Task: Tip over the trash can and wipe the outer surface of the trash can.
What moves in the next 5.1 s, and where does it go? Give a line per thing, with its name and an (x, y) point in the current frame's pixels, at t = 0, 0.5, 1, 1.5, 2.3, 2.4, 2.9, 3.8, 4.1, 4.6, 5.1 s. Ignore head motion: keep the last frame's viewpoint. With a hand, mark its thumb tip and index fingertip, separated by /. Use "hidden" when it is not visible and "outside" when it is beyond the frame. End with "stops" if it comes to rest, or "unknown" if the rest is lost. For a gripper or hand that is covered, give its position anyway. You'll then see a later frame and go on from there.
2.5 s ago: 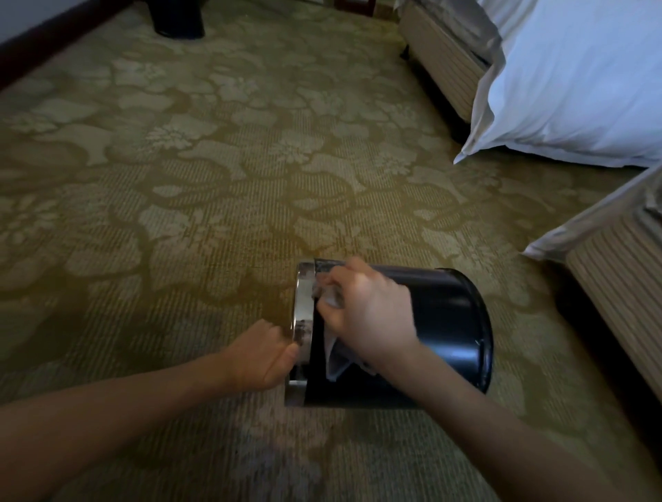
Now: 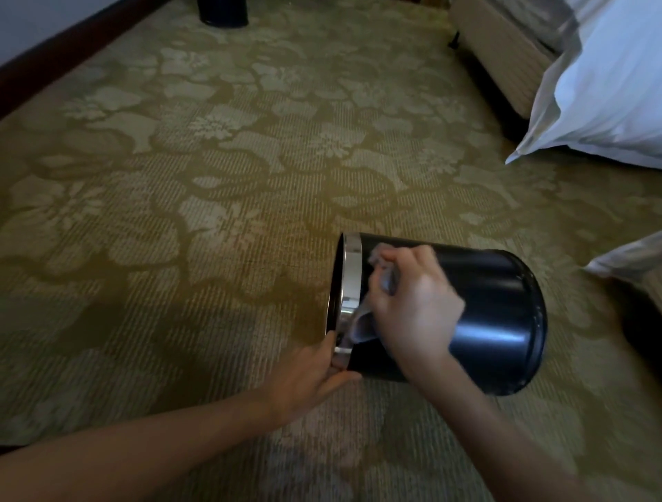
black trash can with chrome rim: (434, 314) (433, 300) (422, 265) (422, 264) (449, 367) (449, 376) (454, 394) (448, 396) (452, 406) (462, 418) (449, 425)
grey cleaning cloth: (372, 298) (370, 270) (341, 242) (459, 264) (541, 377) (519, 387) (348, 390) (422, 398) (551, 416) (361, 395) (561, 443)
left hand: (366, 368)/(358, 340) (367, 338)/(364, 329) (357, 307)/(353, 288) (353, 266)/(366, 278) (349, 301)/(377, 328) (350, 318)/(375, 349) (365, 422)/(363, 409) (358, 424)/(348, 403) (356, 436)/(341, 428) (362, 398)/(345, 411) (367, 436)/(335, 446)
right hand: (380, 268)/(384, 258) (395, 223)/(398, 215) (335, 236)/(341, 225) (487, 217)/(485, 218) (527, 318)/(530, 321) (506, 325)/(507, 322) (333, 327)/(338, 317) (411, 330)/(412, 318) (539, 351)/(554, 367) (337, 325)/(348, 324) (539, 374)/(549, 381)

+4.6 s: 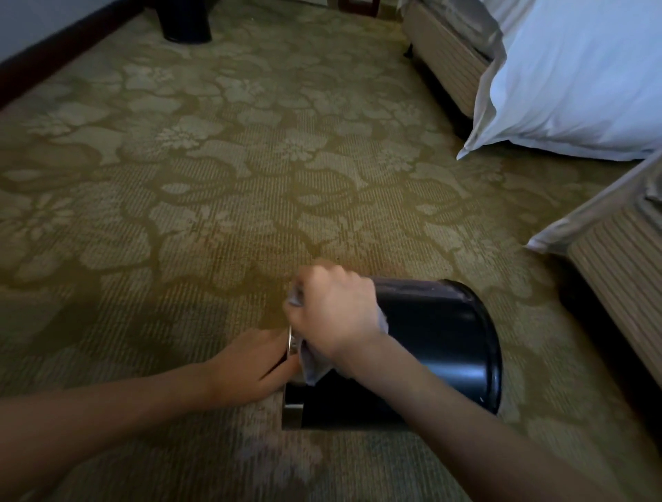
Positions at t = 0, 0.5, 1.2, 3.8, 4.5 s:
black trash can with chrome rim: (391, 354) (385, 364) (391, 364) (394, 285) (397, 284)
grey cleaning cloth: (310, 347) (475, 370) (495, 360) (289, 297) (340, 300)
left hand: (309, 346)/(297, 360) (315, 377)/(293, 396) (314, 359)/(295, 387) (319, 356)/(320, 337) (358, 335)/(351, 333)
right hand: (287, 290)/(298, 290) (457, 318)/(466, 324) (463, 307)/(473, 321) (294, 262)/(292, 257) (340, 267)/(339, 254)

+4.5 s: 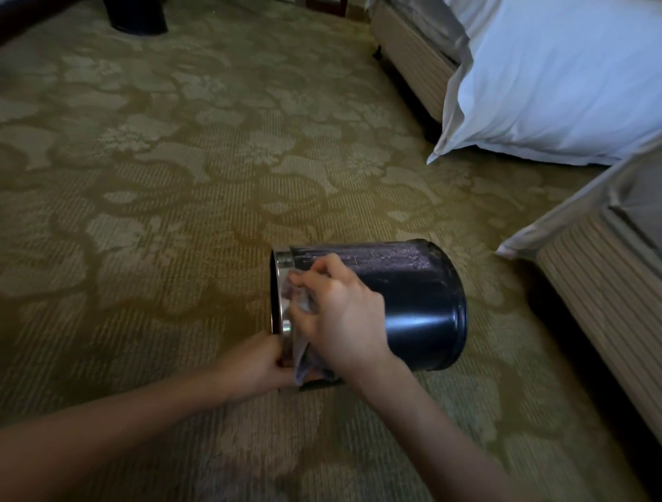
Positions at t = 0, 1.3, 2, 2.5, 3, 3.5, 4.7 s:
black trash can with chrome rim: (367, 311) (369, 336) stops
grey cleaning cloth: (303, 333) (429, 361) (461, 362) (370, 347) (429, 334) (509, 372) (457, 359)
left hand: (324, 374)/(317, 367) (325, 421)/(331, 388) (324, 421)/(330, 380) (327, 423)/(328, 382) (324, 415)/(329, 374) stops
right hand: (302, 296)/(301, 279) (426, 324)/(430, 307) (462, 319)/(462, 307) (372, 292)/(358, 285) (430, 299)/(434, 292) (508, 306)/(501, 295) (466, 304)/(491, 317)

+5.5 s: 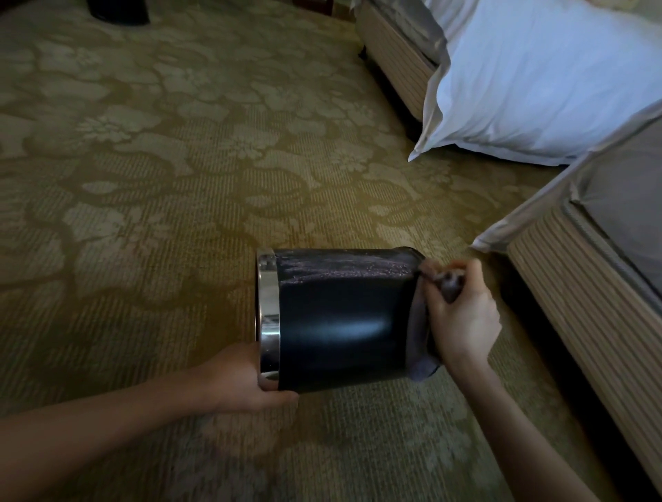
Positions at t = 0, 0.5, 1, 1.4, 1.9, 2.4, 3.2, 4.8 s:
black trash can with chrome rim: (346, 318) (343, 319) (348, 314) (346, 312) (349, 314) (352, 329) (355, 340) hidden
grey cleaning cloth: (424, 321) (403, 331) (291, 326) (379, 321) (337, 334) (281, 325) (321, 358) (289, 344)
left hand: (299, 397)/(306, 363) (290, 356)/(277, 374) (299, 378)/(303, 365) (290, 386)/(278, 392) (292, 395)/(274, 402) (291, 408)/(303, 378) (295, 427)/(299, 391) unknown
right hand: (429, 275)/(446, 271) (389, 272)/(395, 281) (292, 290)/(306, 296) (380, 273)/(390, 272) (349, 296)/(353, 289) (271, 298)/(281, 297) (315, 295)/(317, 301) (293, 303)/(299, 311)

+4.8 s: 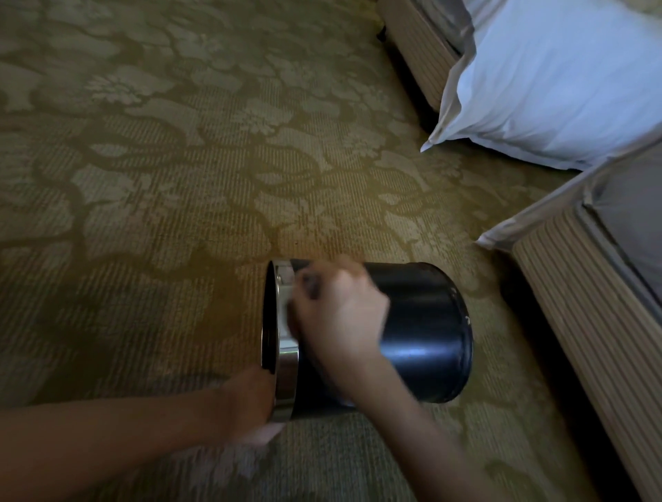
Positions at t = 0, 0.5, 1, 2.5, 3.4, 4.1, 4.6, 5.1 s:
black trash can with chrome rim: hidden (364, 337) (363, 335) (370, 350) (373, 358) (363, 315) (364, 320) (365, 324)
grey cleaning cloth: (305, 321) (442, 350) (392, 348) (336, 360) (477, 346) (381, 334) (342, 323) (303, 312)
right hand: (311, 281)/(316, 289) (428, 279)/(434, 293) (384, 287)/(392, 294) (304, 284)/(315, 298) (461, 292)/(454, 299) (363, 272)/(367, 283) unknown

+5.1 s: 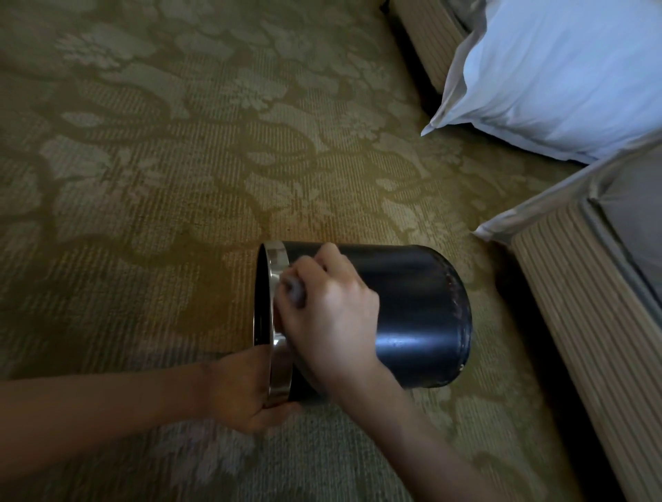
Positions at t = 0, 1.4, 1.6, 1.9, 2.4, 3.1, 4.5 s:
black trash can with chrome rim: (360, 320) hidden (363, 346) (370, 353) (372, 356) stops
grey cleaning cloth: (294, 311) (451, 354) (421, 363) (341, 373) (361, 377) (402, 363) (514, 354)
right hand: (291, 274)/(301, 288) (444, 288)/(453, 303) (399, 291)/(408, 304) (325, 296)/(338, 303) (332, 295)/(340, 304) (379, 282)/(391, 301) (480, 285)/(469, 283)

